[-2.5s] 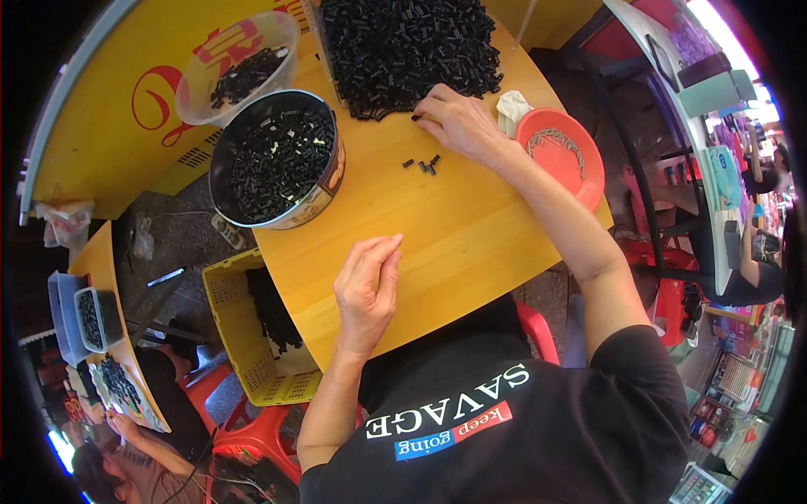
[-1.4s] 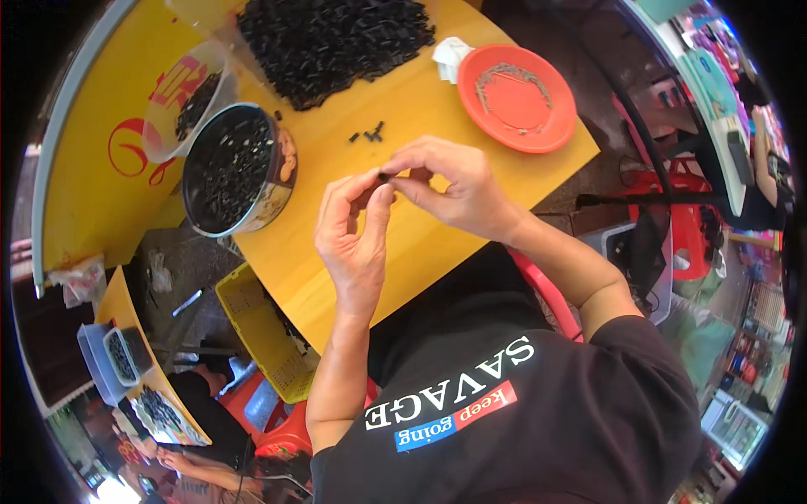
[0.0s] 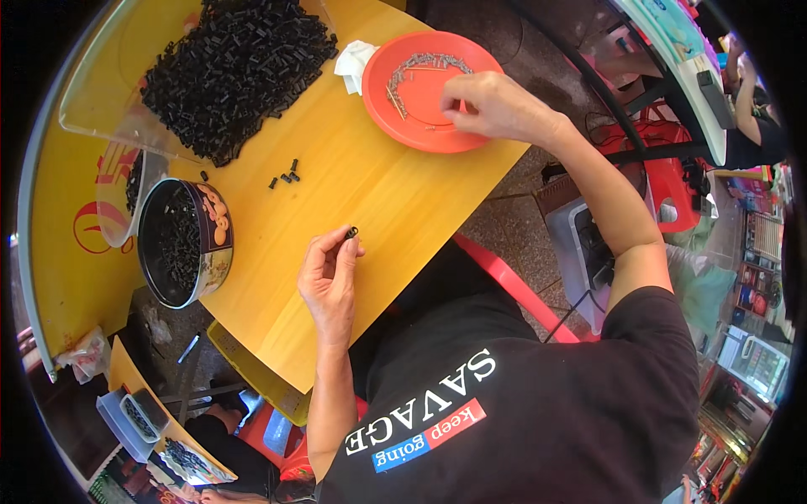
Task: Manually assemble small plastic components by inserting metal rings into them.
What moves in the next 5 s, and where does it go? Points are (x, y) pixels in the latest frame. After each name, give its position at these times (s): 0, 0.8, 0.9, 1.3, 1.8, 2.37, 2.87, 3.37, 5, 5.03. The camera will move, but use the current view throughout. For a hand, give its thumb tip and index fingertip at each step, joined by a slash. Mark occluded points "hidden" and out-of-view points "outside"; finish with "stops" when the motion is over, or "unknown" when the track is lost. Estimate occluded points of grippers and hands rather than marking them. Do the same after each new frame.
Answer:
black plastic housing: (352, 232) (350, 238) (350, 238) (351, 235) (446, 110) (438, 105) (439, 105) (444, 105) (427, 121) (423, 123)
small metal spring ring: hidden (433, 86) (436, 85) (434, 85) (432, 90) (436, 90) (432, 92) (438, 90) (430, 108) (426, 110)
left hand: (351, 242)/(347, 227) (350, 247)/(347, 234) (349, 248)/(348, 234) (352, 244)/(349, 229) (434, 118)/(438, 104) (432, 113)/(434, 98) (431, 113)/(433, 99) (434, 112)/(438, 98) (419, 130)/(419, 113) (417, 134)/(418, 116)
right hand: (455, 112)/(451, 107) (442, 81)/(432, 82) (442, 80)/(432, 82) (438, 78)/(433, 81) (438, 78)/(428, 79) (444, 78)/(432, 82) (442, 85)/(431, 87) (449, 86)/(439, 87) (440, 99)/(423, 100) (439, 101)/(421, 102)

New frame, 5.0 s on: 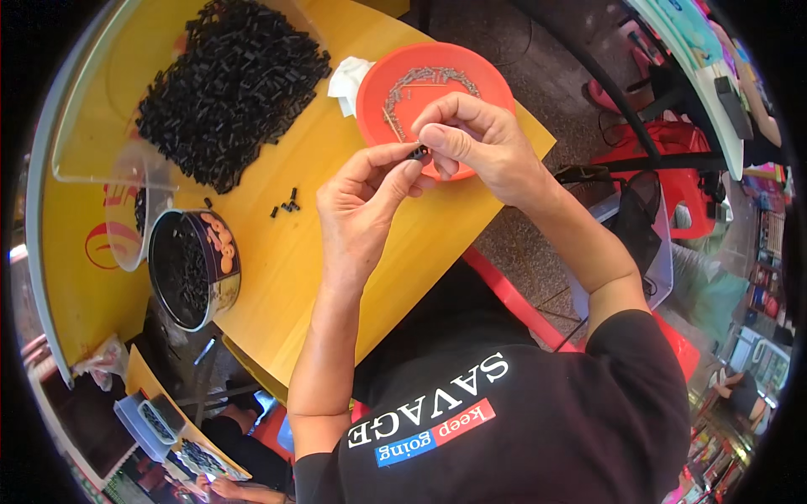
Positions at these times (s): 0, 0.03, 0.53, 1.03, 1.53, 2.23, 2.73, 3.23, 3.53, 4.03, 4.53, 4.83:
black plastic housing: (419, 152) (414, 155) (352, 226) (294, 282) (282, 289) (308, 303) (306, 309) (309, 294) (310, 300) (324, 317) (320, 323) (330, 330)
small black plastic insert: (275, 212) (275, 212) (275, 212) (270, 238) (267, 269) hidden hidden hidden (317, 292) (321, 306) (327, 320) (337, 327)
left hand: (410, 164)/(411, 144) (409, 169)/(410, 147) (351, 240)/(351, 221) (296, 292)/(294, 279) (284, 299)/(283, 284) (311, 314)/(306, 299) (311, 317)/(303, 305) (311, 302)/(309, 291) (313, 310)/(307, 297) (322, 324)/(320, 311) (319, 334)/(314, 319) (330, 342)/(321, 328)
right hand: (429, 133)/(413, 131) (428, 136)/(410, 134) (367, 238)/(346, 221) (276, 205)/(273, 197) (259, 268)/(257, 258) (308, 296)/(307, 287) (308, 313)/(309, 307) (311, 289)/(314, 281) (317, 286)/(328, 278) (327, 314)/(340, 304) (338, 339)/(334, 307) (338, 324)/(332, 327)

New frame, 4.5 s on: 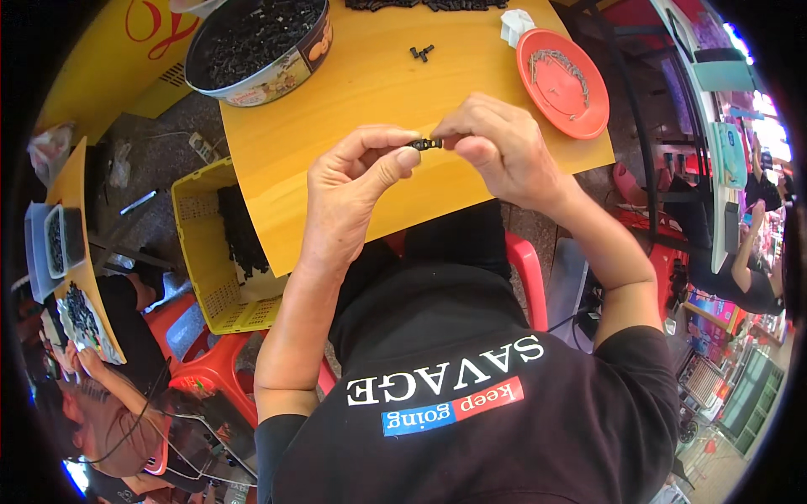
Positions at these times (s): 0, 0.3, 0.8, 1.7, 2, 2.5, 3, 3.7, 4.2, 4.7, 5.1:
black plastic housing: (419, 145) (432, 155) (450, 171) (416, 154) (406, 149) (420, 154) (430, 149) (422, 157) hidden hidden hidden
small black plastic insert: (435, 144) (446, 155) (460, 171) (430, 152) (423, 142) (429, 153) (444, 148) (430, 153) hidden hidden hidden
left hand: (410, 154)/(411, 139) (426, 166)/(429, 145) (441, 181)/(446, 160) (412, 165)/(412, 143) (404, 161)/(400, 141) (419, 165)/(413, 148) (421, 160)/(422, 142) (415, 170)/(422, 148) (218, 233)/(203, 220) (251, 195)/(245, 175) (366, 153)/(366, 132)
right hand: (443, 165)/(449, 138) (460, 148)/(416, 163) (470, 165)/(444, 165) (442, 137)/(414, 163) (456, 123)/(427, 158) (424, 150)/(444, 147) (455, 138)/(422, 160) (433, 139)/(406, 159) (443, 50)/(441, 43) (444, 55)/(447, 52) (431, 19)/(426, 11)

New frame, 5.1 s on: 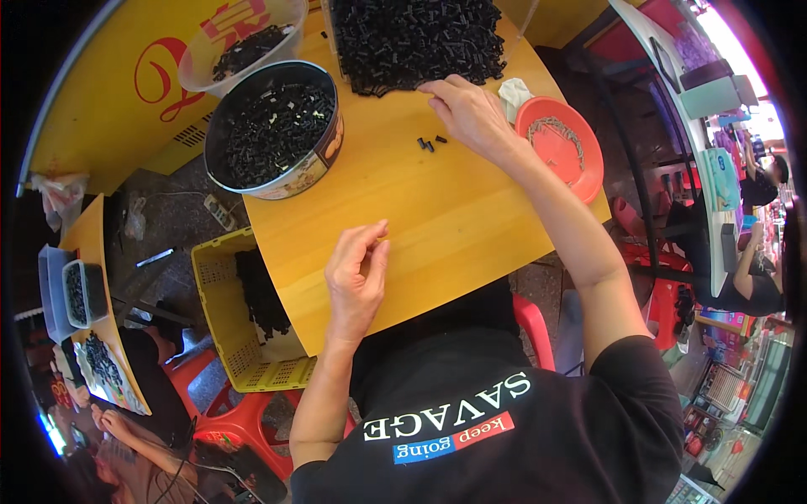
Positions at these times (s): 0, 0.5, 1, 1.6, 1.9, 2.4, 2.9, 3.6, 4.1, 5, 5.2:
black plastic housing: hidden (419, 94) (411, 97) (404, 98) (402, 101) (413, 151) (442, 214) (460, 220) (455, 221) (477, 222) (471, 227)
left hand: (385, 244)/(383, 225) (384, 244)/(384, 225) (382, 243)/(385, 225) (384, 239)/(385, 225) (384, 238)/(386, 225) (382, 223)/(384, 205) (433, 231)/(433, 212) (451, 233)/(452, 216) (450, 228)/(450, 215) (470, 231)/(470, 215) (466, 237)/(465, 220)
right hand: (434, 100)/(428, 90) (434, 90)/(431, 83) (421, 101)/(422, 91) (415, 101)/(418, 95) (408, 101)/(408, 93) (420, 157)/(402, 143) (453, 217)/(444, 200) (473, 222)/(465, 213) (556, 164)/(557, 157) (499, 221)/(491, 216) (494, 225)/(483, 219)

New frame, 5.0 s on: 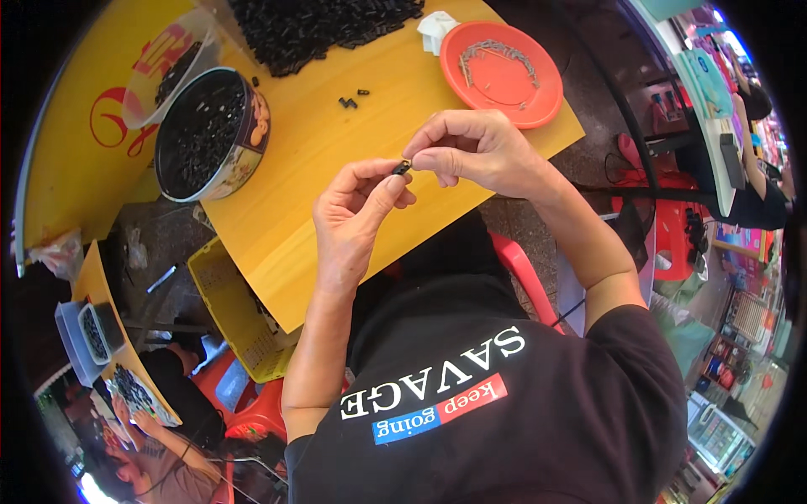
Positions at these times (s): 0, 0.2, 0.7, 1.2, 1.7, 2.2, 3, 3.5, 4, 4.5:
black plastic housing: (401, 168) (395, 174) (401, 185) (356, 175) (352, 166) (364, 173) (362, 160) (372, 169) (372, 182) (370, 184)
small black plastic insert: (363, 92) (363, 92) (363, 92) (364, 93) (357, 152) (362, 152) (371, 153) (379, 164) (382, 176) (382, 180)
left hand: (396, 179)/(396, 162) (392, 186)/(390, 169) (398, 193)/(402, 181) (355, 184)/(355, 172) (351, 177)/(351, 166) (361, 184)/(361, 171) (355, 171)/(357, 156) (371, 183)/(365, 166) (368, 197)/(361, 179) (369, 198)/(364, 175)
right hand: (420, 161)/(414, 158) (413, 166)/(405, 163) (410, 175)/(404, 170) (370, 90)/(367, 81) (366, 148)/(354, 143) (378, 166)/(367, 156) (390, 150)/(371, 140) (391, 162)/(381, 153) (391, 181)/(379, 162) (395, 184)/(382, 167)

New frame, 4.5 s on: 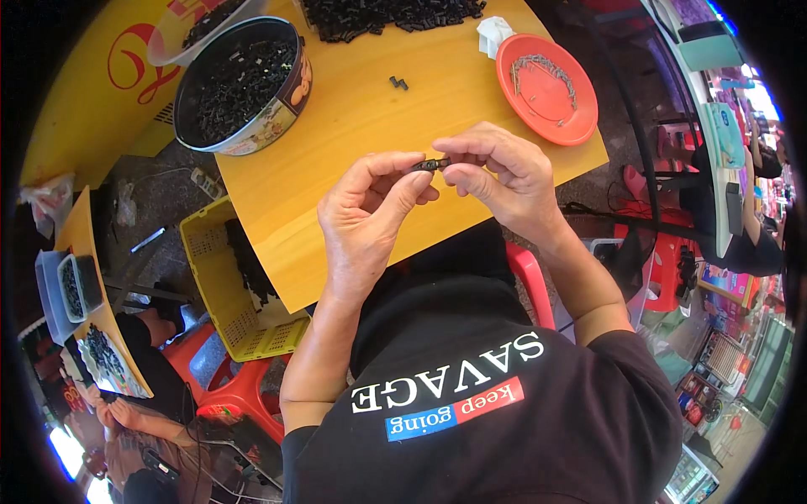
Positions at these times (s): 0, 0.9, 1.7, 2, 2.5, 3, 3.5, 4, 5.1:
black plastic housing: (424, 166) (434, 166) (450, 192) (449, 201) (235, 224) hidden hidden hidden hidden
small black plastic insert: (440, 164) (456, 161) (468, 189) hidden hidden hidden hidden hidden hidden
black plastic housing: hidden hidden hidden hidden hidden (381, 35) (372, 71) (373, 139) (389, 155)
left hand: (421, 180)/(418, 156) (431, 182)/(426, 163) (444, 200)/(446, 181) (444, 207)/(445, 188) (237, 237)/(229, 224) (238, 254)/(229, 240) (338, 137)/(336, 110) (373, 147)/(375, 132) (389, 163)/(389, 148)
right hand: (449, 171)/(440, 151) (475, 156)/(438, 172) (484, 176)/(444, 190) (468, 185)/(439, 190) (377, 102)/(374, 103) (384, 38)/(390, 35) (380, 77)/(382, 73) (408, 142)/(406, 143) (527, 100)/(523, 88)

